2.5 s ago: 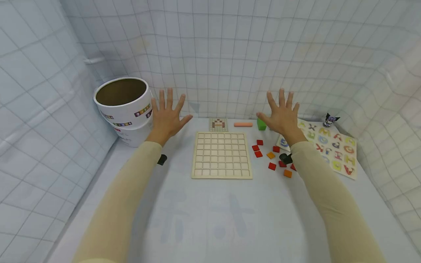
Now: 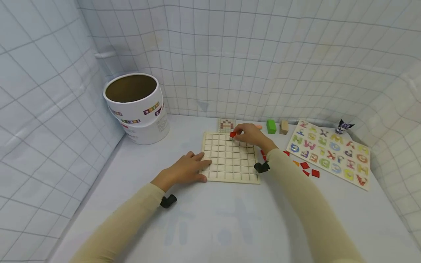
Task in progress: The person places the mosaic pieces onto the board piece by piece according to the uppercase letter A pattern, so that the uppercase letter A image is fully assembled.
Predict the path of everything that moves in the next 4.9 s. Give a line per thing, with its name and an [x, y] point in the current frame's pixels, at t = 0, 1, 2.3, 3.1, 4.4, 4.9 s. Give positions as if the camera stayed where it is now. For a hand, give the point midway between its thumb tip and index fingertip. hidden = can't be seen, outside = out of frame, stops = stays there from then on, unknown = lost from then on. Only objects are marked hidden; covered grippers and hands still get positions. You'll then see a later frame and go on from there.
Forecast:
red square mosaic tile: [287, 153] [287, 153] [285, 154] [282, 148] [236, 143] [236, 144]
right hand: [228, 136] [227, 138] [277, 155] [273, 146] [230, 144] [262, 145]

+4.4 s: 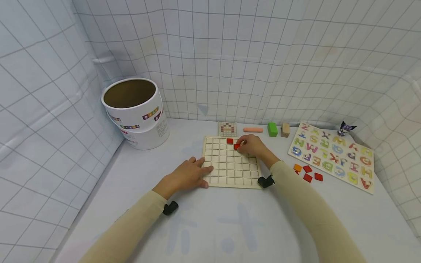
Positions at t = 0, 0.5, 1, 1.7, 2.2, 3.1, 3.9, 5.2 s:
red square mosaic tile: [266, 155] [266, 155] [265, 154] [268, 147] [266, 143] [244, 153] stops
right hand: [230, 147] [263, 149] [258, 154] [260, 148] [260, 142] [238, 153] [248, 150] [260, 162]

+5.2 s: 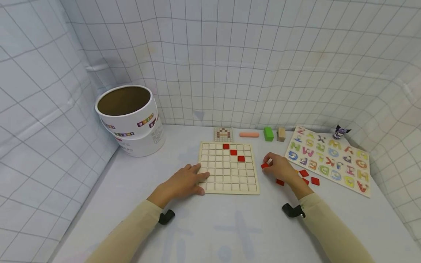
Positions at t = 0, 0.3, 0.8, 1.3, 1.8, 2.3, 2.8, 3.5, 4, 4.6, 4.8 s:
red square mosaic tile: [265, 166] [260, 159] [243, 165] stops
red square mosaic tile: [280, 182] [280, 182] [280, 182] [280, 182] [280, 182] [280, 181] [280, 181] [273, 170] [244, 172] stops
right hand: [256, 166] [252, 161] [238, 164] [237, 165] [268, 166] [271, 180] [271, 181] [265, 170] [239, 170] stops

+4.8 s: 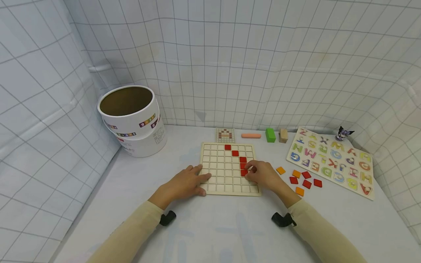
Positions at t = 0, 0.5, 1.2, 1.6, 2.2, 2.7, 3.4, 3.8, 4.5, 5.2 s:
red square mosaic tile: [318, 183] [317, 182] [317, 182] [318, 182] [318, 172] [315, 167] [252, 150] [227, 150] [221, 153] [221, 153]
right hand: [240, 173] [285, 170] [307, 181] [307, 182] [308, 173] [306, 166] [245, 151] [220, 152] [217, 151] [295, 176]

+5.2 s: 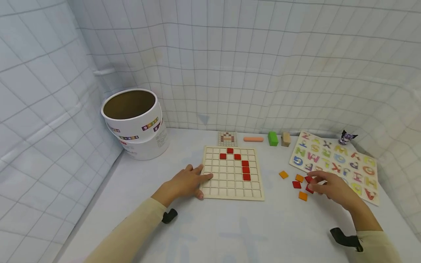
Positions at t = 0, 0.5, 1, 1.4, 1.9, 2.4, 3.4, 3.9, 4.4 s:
red square mosaic tile: [309, 189] [309, 188] [311, 190] [315, 187] [310, 179] [301, 176] [239, 160] [217, 162] [215, 163]
right hand: [298, 180] [298, 187] [300, 191] [303, 188] [301, 180] [294, 175] [233, 159] [211, 162] [210, 162]

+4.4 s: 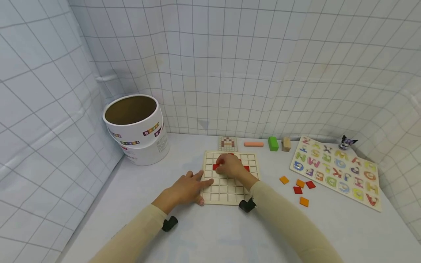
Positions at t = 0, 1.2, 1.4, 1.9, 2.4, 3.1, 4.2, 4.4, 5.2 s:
red square mosaic tile: [310, 185] [311, 185] [311, 185] [310, 187] [312, 187] [318, 166] [225, 170] [218, 172] [215, 174]
right hand: [211, 167] [300, 186] [301, 186] [302, 188] [305, 186] [311, 165] [220, 169] [211, 173] [250, 176]

